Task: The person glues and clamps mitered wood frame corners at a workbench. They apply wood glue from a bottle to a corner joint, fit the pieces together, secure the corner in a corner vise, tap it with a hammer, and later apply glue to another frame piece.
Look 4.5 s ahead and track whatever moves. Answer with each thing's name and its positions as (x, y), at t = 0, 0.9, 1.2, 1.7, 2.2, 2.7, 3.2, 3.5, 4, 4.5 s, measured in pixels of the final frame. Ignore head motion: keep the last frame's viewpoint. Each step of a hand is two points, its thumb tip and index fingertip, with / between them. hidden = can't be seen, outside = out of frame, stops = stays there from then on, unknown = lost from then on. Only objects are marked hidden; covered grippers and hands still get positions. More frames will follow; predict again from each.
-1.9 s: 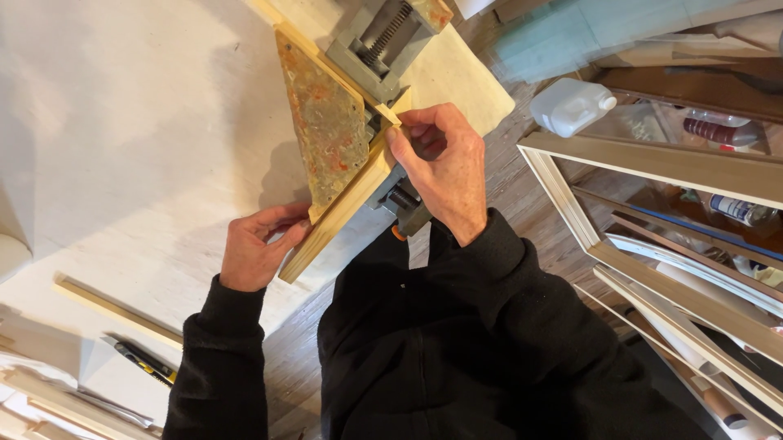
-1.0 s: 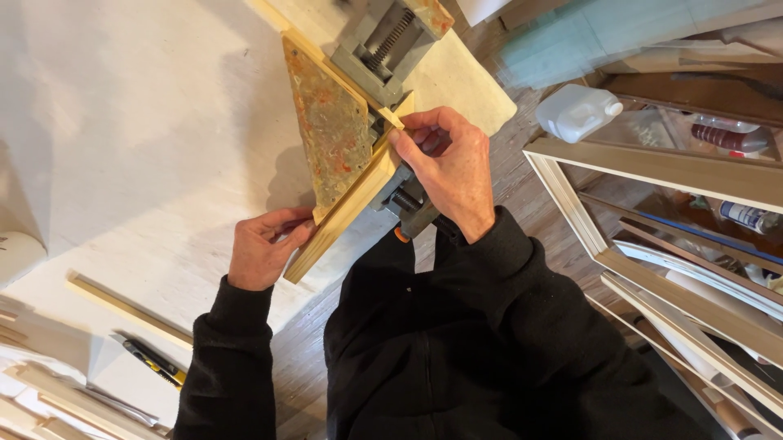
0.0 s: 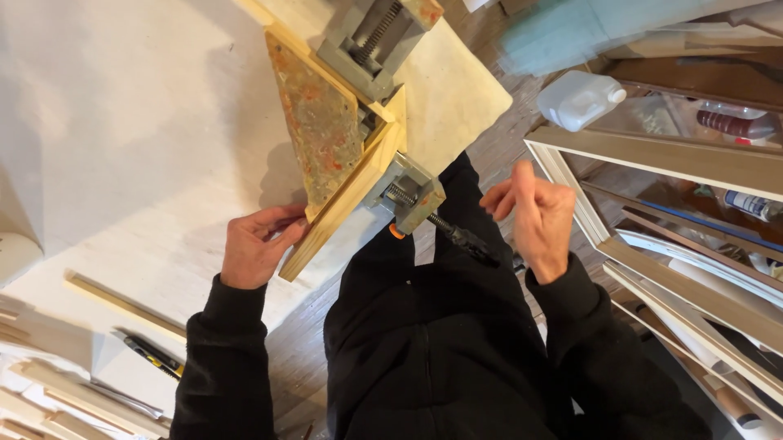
L-shaped mitered wood frame corner: (324, 70) (316, 79) (319, 82) (324, 81) (326, 87) (321, 93) (323, 93) (332, 89) (289, 53) (308, 64)
black vise screw handle: (472, 246) (472, 246) (472, 246) (472, 246) (461, 256) (456, 263) (456, 255) (452, 258) (448, 242) (465, 268)
left hand: (301, 225)/(304, 208) (300, 231)/(303, 214) (301, 231)/(305, 216) (302, 232)/(306, 215) (296, 233)/(299, 217) (297, 236)/(301, 221) (297, 236)/(301, 220) (299, 231)/(303, 216) (305, 236)/(309, 219) (470, 278)/(459, 264)
right hand: (502, 176)/(494, 197) (383, 146)/(412, 123) (401, 116)/(419, 99) (487, 241)/(489, 229) (472, 255)/(457, 259) (451, 275)/(463, 246) (464, 266)/(456, 245) (441, 258)/(451, 239) (437, 252)/(457, 256) (468, 23)/outside

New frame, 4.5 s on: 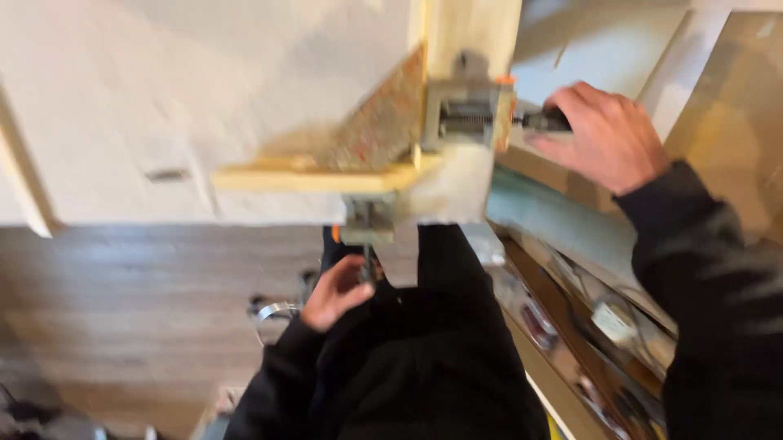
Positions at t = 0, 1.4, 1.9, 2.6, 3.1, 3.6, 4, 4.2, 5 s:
black vise screw handle: (368, 271) (395, 295) (395, 295) (388, 274) (389, 283) (340, 306) stops
black vise screw handle: (553, 120) (570, 106) (570, 106) (558, 109) (548, 111) (504, 119) stops
strip of metal V-nails: (166, 175) (166, 175) (166, 175) (166, 175) (166, 175) (169, 184) (208, 311) (193, 363) (188, 372)
left hand: (366, 281)/(366, 266) (434, 194)/(423, 167) (431, 193)/(421, 160) (414, 274)/(406, 283) (405, 271)/(399, 273) (197, 187)/(192, 172) (224, 309)/(232, 294) (224, 343)/(234, 327) (238, 343)/(248, 332)
right hand: (537, 134)/(565, 98) (438, 157)/(455, 168) (522, 174)/(520, 163) (537, 122)/(567, 112) (540, 128)/(557, 116) (477, 187)/(488, 184) (266, 334)/(234, 313) (238, 348)/(200, 341) (241, 344)/(215, 340)

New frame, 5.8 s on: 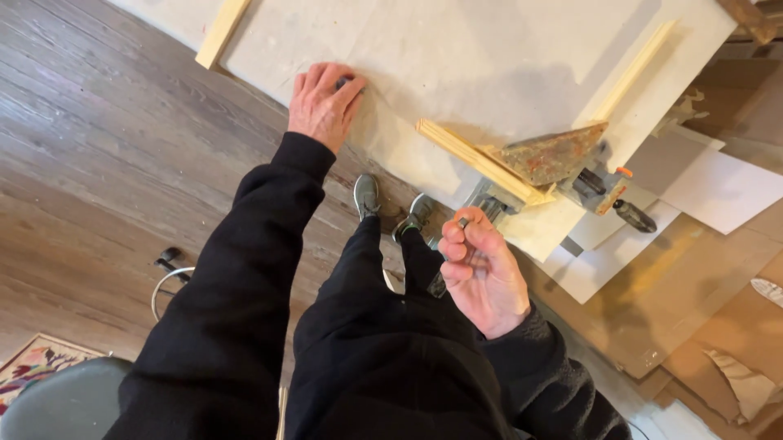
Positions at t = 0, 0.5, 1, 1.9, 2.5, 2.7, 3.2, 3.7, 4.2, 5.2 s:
small metal V-nail: (464, 224) (438, 243) (432, 263) (418, 274) (406, 292) (412, 299) (421, 305) (418, 301) (439, 306) (424, 299)
left hand: (359, 98)/(360, 81) (419, 249)/(424, 235) (425, 276)/(418, 266) (333, 277)/(329, 279) (399, 302)/(389, 298) (403, 307)/(395, 305) (410, 328)/(410, 309) (375, 293)/(363, 289) (415, 326)/(414, 312) (370, 298)/(368, 302)
right hand: (474, 227)/(466, 219) (457, 239)/(448, 239) (448, 258)/(454, 281) (430, 271)/(426, 275) (422, 284)/(427, 298) (426, 291)/(432, 304) (432, 305)/(441, 320) (429, 300)/(425, 307) (452, 311)/(450, 300) (438, 301)/(429, 298)

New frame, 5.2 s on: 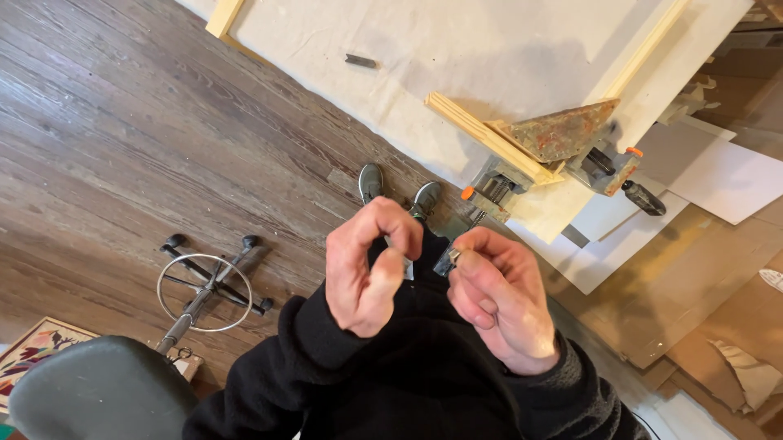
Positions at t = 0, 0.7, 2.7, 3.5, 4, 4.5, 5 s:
small metal V-nail: (454, 255) (558, 246) hidden hidden hidden hidden hidden
left hand: (404, 246)/(402, 250) (466, 247)/(454, 248) (572, 191)/(577, 188) (562, 190)/(564, 190) (555, 192)/(560, 188) (554, 189)/(557, 187) (555, 185)/(555, 186)
right hand: (468, 258)/(459, 255) (555, 249)/(559, 240) unknown

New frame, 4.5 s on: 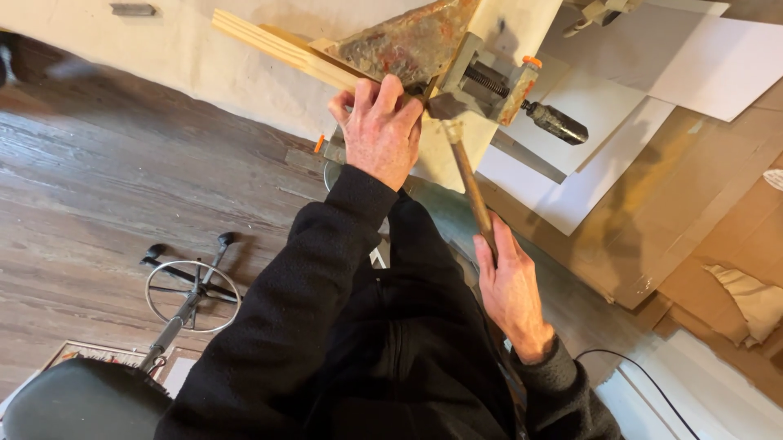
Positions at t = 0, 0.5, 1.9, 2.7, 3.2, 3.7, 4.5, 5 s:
black vise screw handle: (558, 123) (558, 123) (558, 123) (558, 123) (558, 123) (558, 123) (562, 84) (561, 94)
wooden-handled hammer: (470, 181) (482, 182) (497, 159) (471, 160) outside hidden hidden hidden
left hand: (416, 119)/(414, 115) (416, 113)/(412, 115) (411, 120)/(428, 26) (407, 117)/(427, 24) (425, 145)/(397, 45) (369, 201)/(350, 209) (369, 207)/(358, 220) (333, 216)/(347, 216)
right hand: (479, 240)/(491, 213) (489, 243)/(499, 216) (481, 233)/(485, 221) (485, 220)/(489, 213) (668, 31)/(675, 15) unknown

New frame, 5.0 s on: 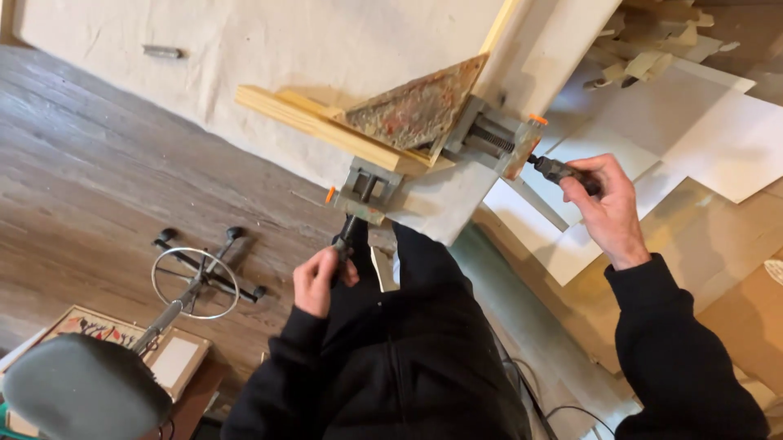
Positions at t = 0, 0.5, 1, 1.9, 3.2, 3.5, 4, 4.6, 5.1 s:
triangular paint-stained board: (418, 109) (418, 109) (418, 109) (447, 89) outside stops
L-shaped mitered wood frame corner: (487, 46) (487, 46) (487, 46) (487, 46) (459, 65) (210, 45) (96, 1) outside outside
black vise screw handle: (339, 251) (341, 260) (331, 266) hidden (313, 254) stops
black vise screw handle: (566, 175) (569, 180) (565, 189) (536, 174) stops
yellow and black utility knife: hidden hidden hidden hidden outside outside outside outside (423, 306)
left hand: (331, 254)/(345, 254) (355, 264)/(332, 250) (322, 250)/(352, 271) (438, 142)/(411, 54) (304, 146)/(294, 90) (94, 152)/(71, 125) (10, 93)/outside outside (332, 243)/(367, 206)
right hand: (565, 181)/(567, 183) (592, 164)/(563, 192) (554, 194)/(574, 184) (630, 202)/(634, 204) (462, 4)/outside outside outside (45, 122)/outside (381, 270)/(401, 267)

